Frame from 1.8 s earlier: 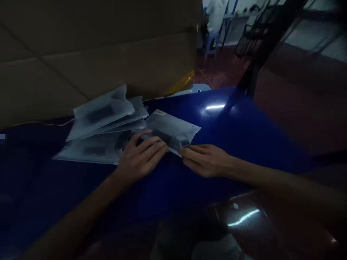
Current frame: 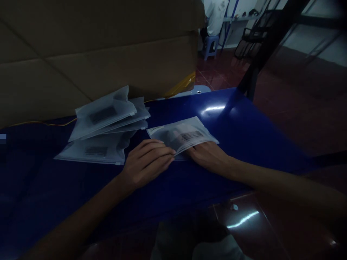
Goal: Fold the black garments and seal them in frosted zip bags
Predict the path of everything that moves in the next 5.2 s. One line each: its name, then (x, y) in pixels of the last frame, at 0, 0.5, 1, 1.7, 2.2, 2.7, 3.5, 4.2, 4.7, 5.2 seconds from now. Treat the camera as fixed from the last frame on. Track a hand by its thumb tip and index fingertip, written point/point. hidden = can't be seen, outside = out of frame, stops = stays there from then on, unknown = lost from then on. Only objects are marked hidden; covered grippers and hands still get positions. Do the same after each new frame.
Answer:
frosted zip bag: (182, 137) (185, 136) (185, 136) (175, 120) (171, 113) stops
black garment: hidden (182, 153) (182, 160) (177, 148) (179, 146) (184, 149) (181, 151) (183, 140) (184, 141) (186, 147)
left hand: (170, 155)/(177, 157) (170, 157)/(178, 140) (167, 158)/(176, 142) (159, 147)/(166, 136) (158, 143)/(158, 129) (167, 160)/(166, 125) (171, 169)/(180, 160) (150, 150)/(156, 134) (148, 142)/(153, 138) (154, 159)/(162, 165)
right hand: (189, 147)/(175, 140) (184, 155)/(179, 151) (190, 178)/(186, 171) (185, 157)/(178, 151) (190, 146)/(181, 141) (198, 129)/(194, 117) (189, 149)/(189, 145) (224, 128)/(210, 108) (196, 137)/(190, 120) (199, 137)/(192, 137)

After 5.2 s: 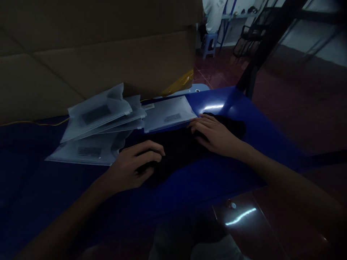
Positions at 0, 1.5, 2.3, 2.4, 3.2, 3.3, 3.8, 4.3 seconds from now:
black garment: (183, 147) (183, 161) (183, 161) (183, 161) (181, 158) stops
left hand: (151, 160)/(159, 166) (168, 192)/(177, 150) (173, 192)/(179, 148) (175, 193)/(181, 150) unknown
right hand: (197, 137)/(190, 136) (204, 132)/(208, 127) (193, 147)/(188, 134) (188, 164)/(180, 135) (196, 149)/(188, 132) (194, 152)/(185, 132) (195, 155)/(184, 132) (231, 178)/(215, 160)

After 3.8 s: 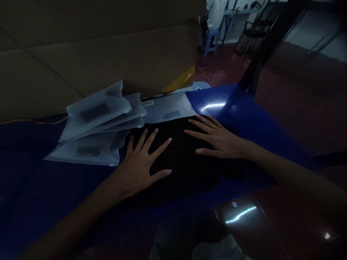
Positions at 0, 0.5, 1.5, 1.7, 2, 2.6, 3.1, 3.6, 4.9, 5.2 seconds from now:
black garment: (182, 158) (182, 158) (177, 149) (177, 147) (177, 150) (180, 141) (180, 144) (180, 141) (182, 162) (181, 162)
left hand: (170, 170)/(171, 139) (163, 219)/(161, 191) (145, 150)/(145, 158) (135, 143)/(146, 141) (139, 134)/(158, 139) (154, 148)/(162, 137) (163, 165)/(171, 141) (167, 172)/(172, 143) (174, 173)/(160, 125) (162, 165)/(177, 155)
right hand: (196, 154)/(184, 131) (233, 179)/(217, 160) (213, 127)/(214, 131) (216, 116)/(216, 119) (218, 117)/(215, 117) (212, 119)/(208, 115) (198, 146)/(184, 136) (204, 125)/(200, 114) (199, 160)/(180, 130) (196, 170)/(180, 151)

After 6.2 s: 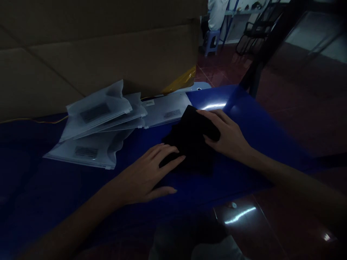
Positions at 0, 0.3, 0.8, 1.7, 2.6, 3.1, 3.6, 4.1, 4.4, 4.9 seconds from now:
frosted zip bag: (167, 109) (167, 109) (167, 109) (167, 109) (173, 119) (172, 124) (171, 125) (176, 126) (180, 128) (174, 125)
black garment: (190, 142) (187, 148) (181, 151) (179, 146) (179, 158) (180, 163) (180, 161) (181, 166) (177, 169) (179, 161)
left hand: (178, 193)/(186, 158) (176, 180)/(186, 161) (173, 163)/(179, 151) (165, 154)/(164, 128) (159, 146)/(165, 136) (162, 148)/(164, 139) (159, 147)/(164, 143) (161, 149)/(169, 143) (163, 155)/(173, 148) (165, 151)/(174, 146)
right hand: (206, 134)/(197, 111) (203, 145)/(189, 136) (193, 193)/(184, 169) (194, 154)/(180, 143) (195, 160)/(186, 160) (196, 170)/(185, 160) (194, 160)/(182, 159) (191, 167)/(180, 166) (190, 175)/(181, 173) (196, 154)/(174, 150)

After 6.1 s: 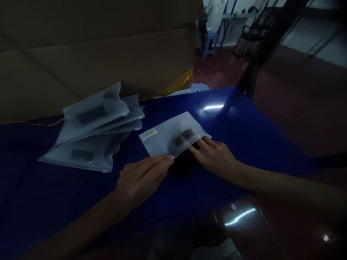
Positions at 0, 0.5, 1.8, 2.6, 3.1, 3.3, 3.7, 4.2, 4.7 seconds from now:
frosted zip bag: (173, 136) (173, 134) (177, 134) (184, 142) (181, 138) (177, 135) (176, 131) (171, 152) (172, 152)
black garment: (180, 155) (175, 157) (175, 139) (182, 144) (179, 140) (176, 136) hidden hidden hidden
left hand: (166, 162)/(173, 160) (163, 157)/(167, 155) (163, 157)/(177, 142) (172, 178)/(187, 169) (168, 167)/(177, 163) (165, 161)/(176, 157) (153, 153)/(164, 151) (157, 171)/(165, 159) (177, 180)/(175, 141)
right hand: (200, 145)/(182, 138) (192, 155)/(180, 154) (190, 155)/(176, 146) (184, 188)/(180, 185) (188, 161)/(193, 168) (194, 147)/(196, 154) (215, 128)/(211, 134) (198, 171)/(201, 168) (185, 169)/(176, 139)

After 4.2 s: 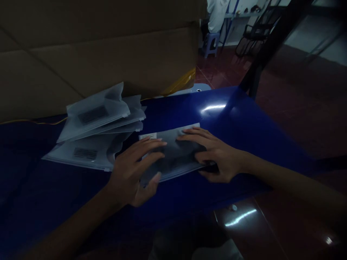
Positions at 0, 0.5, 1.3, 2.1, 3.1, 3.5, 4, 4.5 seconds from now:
frosted zip bag: (173, 152) (174, 152) (173, 153) (174, 151) (97, 102) (93, 107) stops
left hand: (159, 170)/(167, 158) (179, 179)/(177, 140) (178, 180)/(178, 142) (157, 154)/(173, 142) (107, 118)/(82, 90) (170, 161)/(172, 128) unknown
right hand: (200, 171)/(203, 168) (187, 169)/(178, 139) (186, 172)/(176, 141) (191, 169)/(176, 145) (187, 158)/(179, 137) (187, 159)/(180, 136) (187, 161)/(179, 135) (187, 162)/(180, 136)

